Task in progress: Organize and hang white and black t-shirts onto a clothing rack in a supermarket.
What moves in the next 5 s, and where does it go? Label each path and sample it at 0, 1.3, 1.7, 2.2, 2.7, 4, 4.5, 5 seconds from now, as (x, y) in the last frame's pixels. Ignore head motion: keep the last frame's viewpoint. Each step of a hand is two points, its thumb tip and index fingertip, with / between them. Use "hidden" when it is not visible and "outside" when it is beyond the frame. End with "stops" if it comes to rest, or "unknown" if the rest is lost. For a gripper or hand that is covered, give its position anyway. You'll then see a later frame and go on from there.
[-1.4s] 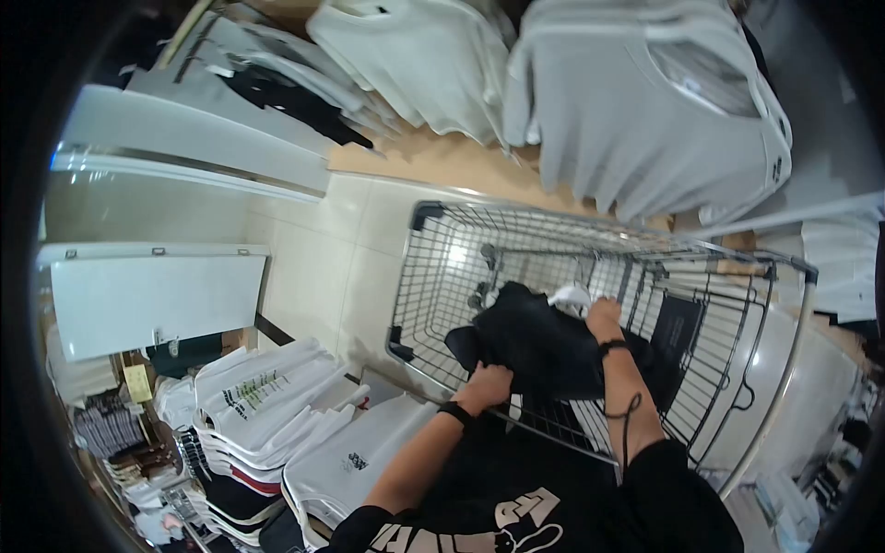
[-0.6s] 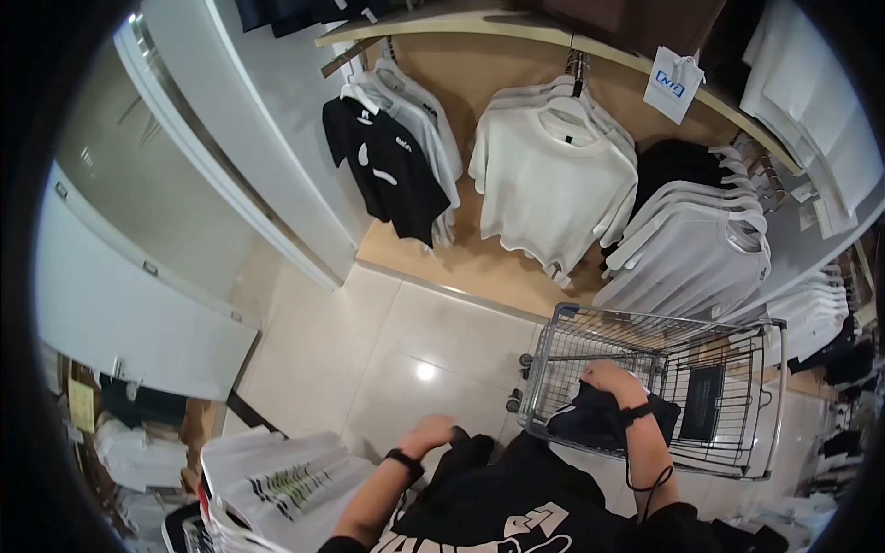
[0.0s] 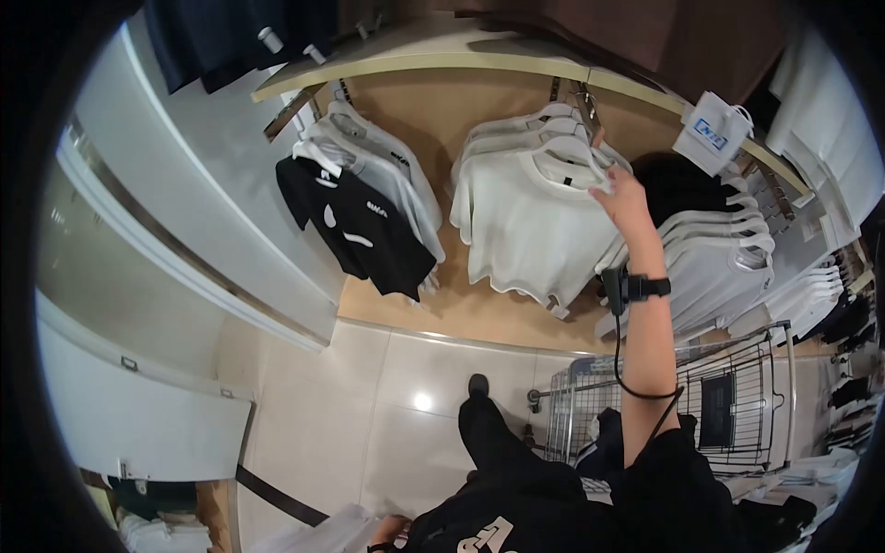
off-white t-shirt on white hanger: (532, 224) (527, 307) (506, 283) (457, 272) (429, 279) (439, 306) (436, 315) (423, 283)
left hand: (409, 515)/(412, 518) (495, 228)/(492, 218) (433, 211)/(431, 208) (381, 226)/(381, 222) (351, 235)/(352, 233) (330, 220)/(327, 223) (358, 243)/(353, 239) (303, 268)/(297, 238)
right hand: (591, 186)/(607, 166) (564, 196)/(574, 179) (493, 218)/(490, 224) (433, 215)/(423, 221) (402, 217)/(396, 222) (426, 292)/(415, 273) (447, 216)/(433, 192) (438, 191)/(442, 175)

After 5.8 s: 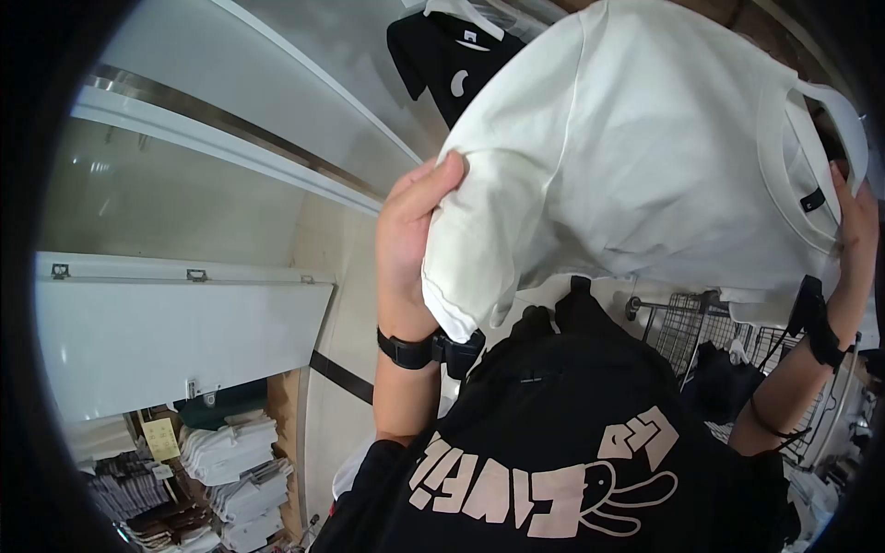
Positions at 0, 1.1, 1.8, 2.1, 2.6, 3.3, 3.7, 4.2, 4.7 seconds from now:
off-white t-shirt on white hanger: (643, 173) (728, 183) (743, 219) (721, 225) (726, 206) (641, 206) (630, 246) (600, 233) (593, 251)
left hand: (452, 148)/(494, 160) (616, 270)/(627, 270) (609, 287)/(621, 260) (612, 271)/(629, 249) unknown

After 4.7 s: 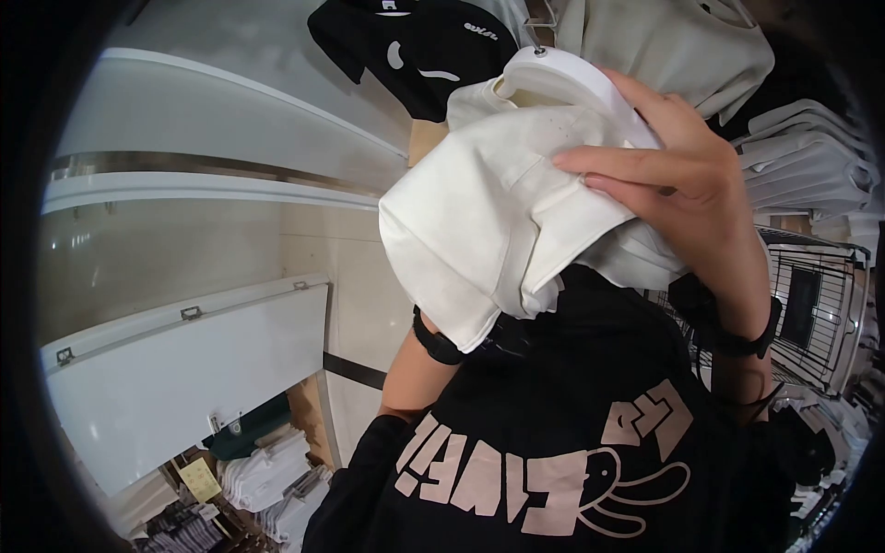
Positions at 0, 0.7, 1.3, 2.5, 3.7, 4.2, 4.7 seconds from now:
off-white t-shirt on white hanger: (519, 194) (513, 202) (531, 200) (560, 204) (627, 192) (605, 190) (668, 251)
right hand: (609, 179)/(578, 154) (586, 185)/(581, 169) (629, 139)/(622, 131) (637, 134)/(647, 140) (677, 132)/(685, 152) (681, 163)/(690, 145) (744, 204)/(732, 211)

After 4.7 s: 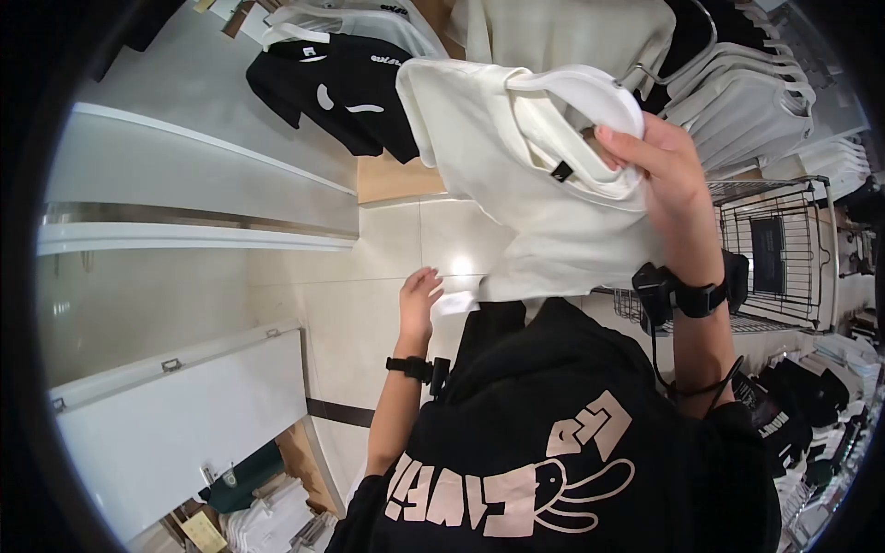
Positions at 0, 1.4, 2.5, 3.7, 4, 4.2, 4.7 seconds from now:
off-white t-shirt on white hanger: (546, 200) (536, 257) (530, 231) (648, 90) (673, 59) (710, 191) (668, 300)
left hand: (430, 274)/(430, 266) (517, 459)/(503, 432) (566, 341)/(552, 329) unknown
right hand: (610, 132)/(606, 145) (766, 230)/(759, 194) (642, 254)/(640, 169) unknown

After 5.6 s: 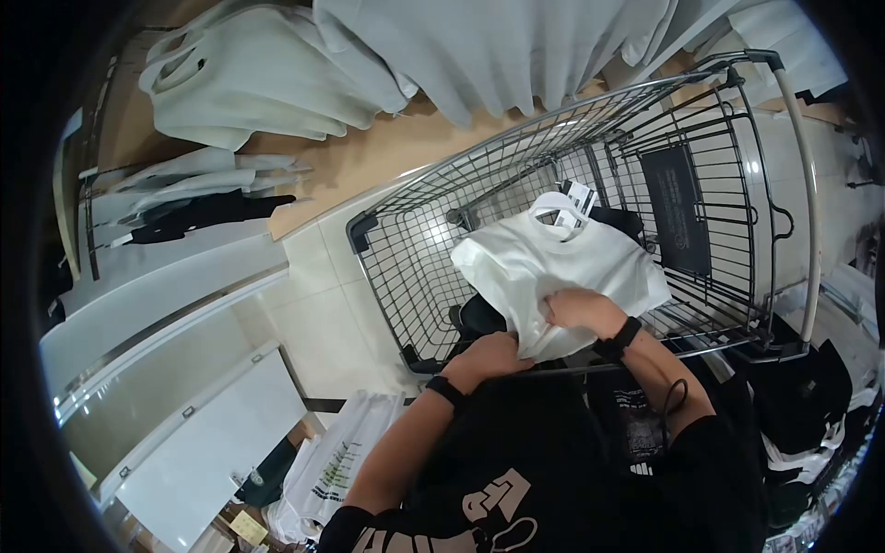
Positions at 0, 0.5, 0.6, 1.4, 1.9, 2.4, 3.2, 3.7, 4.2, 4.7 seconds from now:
off-white t-shirt on white hanger: (553, 276) (380, 377) (230, 463) stops
off-white t-shirt on white hanger: (256, 83) (256, 83) (256, 83) (256, 83) (241, 86) (229, 207) (238, 355) (224, 362) (225, 359) (233, 352)
left hand: (531, 358)/(516, 346) (392, 331)/(396, 327) (362, 348)/(369, 343) (284, 358)/(293, 355) (250, 279)/(260, 278) (150, 294)/(133, 277) (160, 404)/(160, 400) (155, 419)/(156, 411) (151, 414)/(151, 403) (151, 407)/(149, 397)
right hand: (552, 313)/(554, 301) (497, 328)/(514, 315) (483, 342)/(498, 326) (152, 117)/(156, 101) (171, 44)/(183, 15) (157, 267)/(156, 242) (178, 403)/(185, 398) (173, 432)/(176, 427) (166, 429)/(173, 425) (176, 407)/(170, 405)

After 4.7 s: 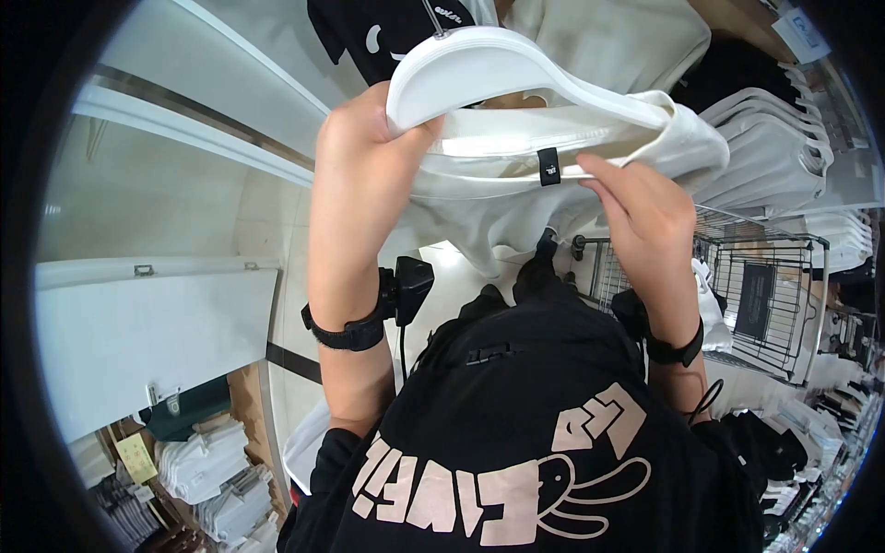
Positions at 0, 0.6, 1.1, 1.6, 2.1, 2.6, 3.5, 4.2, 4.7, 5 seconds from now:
off-white t-shirt on white hanger: (505, 205) (494, 249) (488, 249) (495, 138) (557, 93) (590, 124) (472, 134) (493, 108) (486, 114) (434, 136)
left hand: (435, 106)/(430, 93) (359, 208)/(351, 191) (387, 195)/(373, 170) (316, 227)/(327, 217) (284, 227)/(297, 247) (271, 60)/(211, 54) (207, 80)/(203, 95) (216, 121)/(222, 121) (186, 19)/(196, 21) (203, 19)/(208, 30)
right hand: (602, 179)/(593, 163) (582, 323)/(559, 305) (572, 193)/(570, 119) (736, 19)/outside unknown

